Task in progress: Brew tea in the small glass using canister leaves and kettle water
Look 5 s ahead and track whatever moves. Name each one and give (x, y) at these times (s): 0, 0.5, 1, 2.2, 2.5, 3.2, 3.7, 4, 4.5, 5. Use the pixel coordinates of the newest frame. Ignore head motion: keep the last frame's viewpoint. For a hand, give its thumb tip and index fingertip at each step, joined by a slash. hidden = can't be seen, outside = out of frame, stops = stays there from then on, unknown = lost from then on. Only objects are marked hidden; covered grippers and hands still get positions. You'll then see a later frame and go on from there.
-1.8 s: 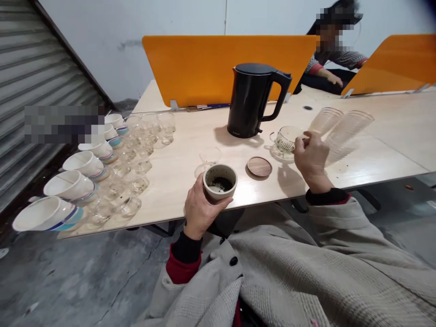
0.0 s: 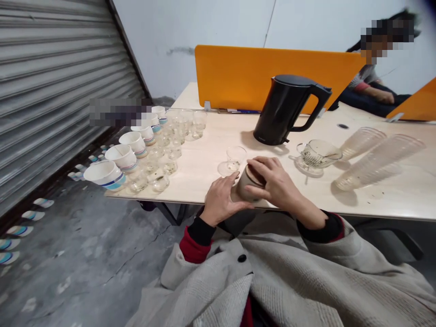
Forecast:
beige ceramic tea canister: (248, 185) (251, 131) (233, 134) stops
round wooden lid: (255, 173) (256, 120) (234, 123) stops
black electric kettle: (283, 110) (283, 110) (283, 110) (283, 110) (283, 110) (297, 133) (323, 179) (307, 179) (297, 184) (296, 183)
left hand: (254, 203)/(240, 173) (253, 201)/(243, 182) (250, 197)/(243, 181) (231, 169)/(221, 154) (230, 170)/(222, 155) (232, 169)/(224, 158) (284, 195)/(263, 164) (296, 191)/(277, 166) (282, 185)/(275, 171) (283, 183)/(278, 175)
right hand: (244, 186)/(244, 162) (245, 129)/(251, 111) (226, 133)/(228, 121) (279, 131)/(276, 122) (312, 99)/(324, 91) unknown

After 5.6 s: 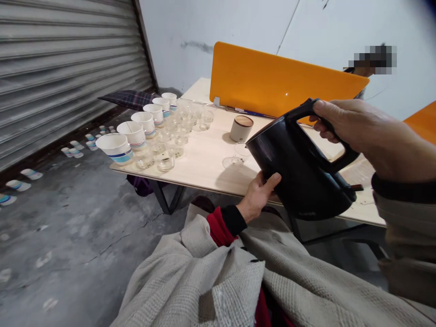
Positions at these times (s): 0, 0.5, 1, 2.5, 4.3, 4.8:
black electric kettle: (298, 167) (298, 166) (298, 167) (300, 163) hidden (289, 116)
left hand: (283, 173)/(280, 170) (282, 172)/(280, 168) (281, 172)/(281, 169) (287, 171)/(280, 163) (223, 163)/(220, 157) (227, 164)/(224, 154)

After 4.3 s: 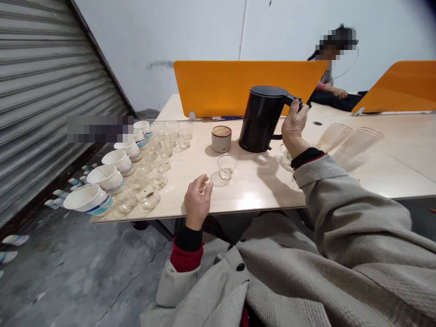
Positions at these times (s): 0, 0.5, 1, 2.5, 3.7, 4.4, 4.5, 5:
left hand: (210, 182)/(207, 175) (215, 181)/(210, 170) (218, 180)/(214, 165) (215, 180)/(214, 166) (214, 182)/(212, 172) stops

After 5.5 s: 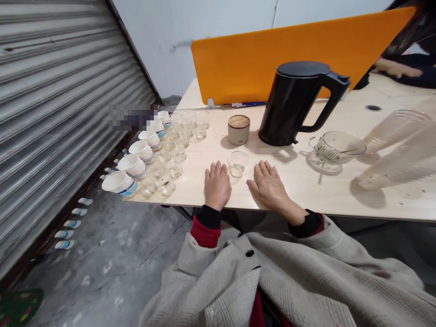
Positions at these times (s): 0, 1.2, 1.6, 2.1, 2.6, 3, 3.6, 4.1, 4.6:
right hand: (249, 180)/(256, 166) (249, 180)/(256, 166) (249, 180)/(256, 166) (249, 180)/(256, 167) (249, 180)/(256, 166) (248, 180)/(256, 165) (248, 180)/(255, 166) (340, 154)/(372, 137) unknown

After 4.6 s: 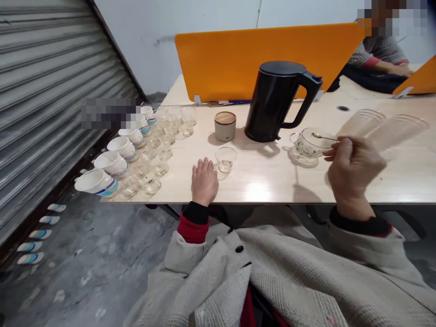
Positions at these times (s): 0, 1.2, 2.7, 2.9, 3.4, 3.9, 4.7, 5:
small metal spoon: hidden (230, 157) (315, 148) (320, 147) stops

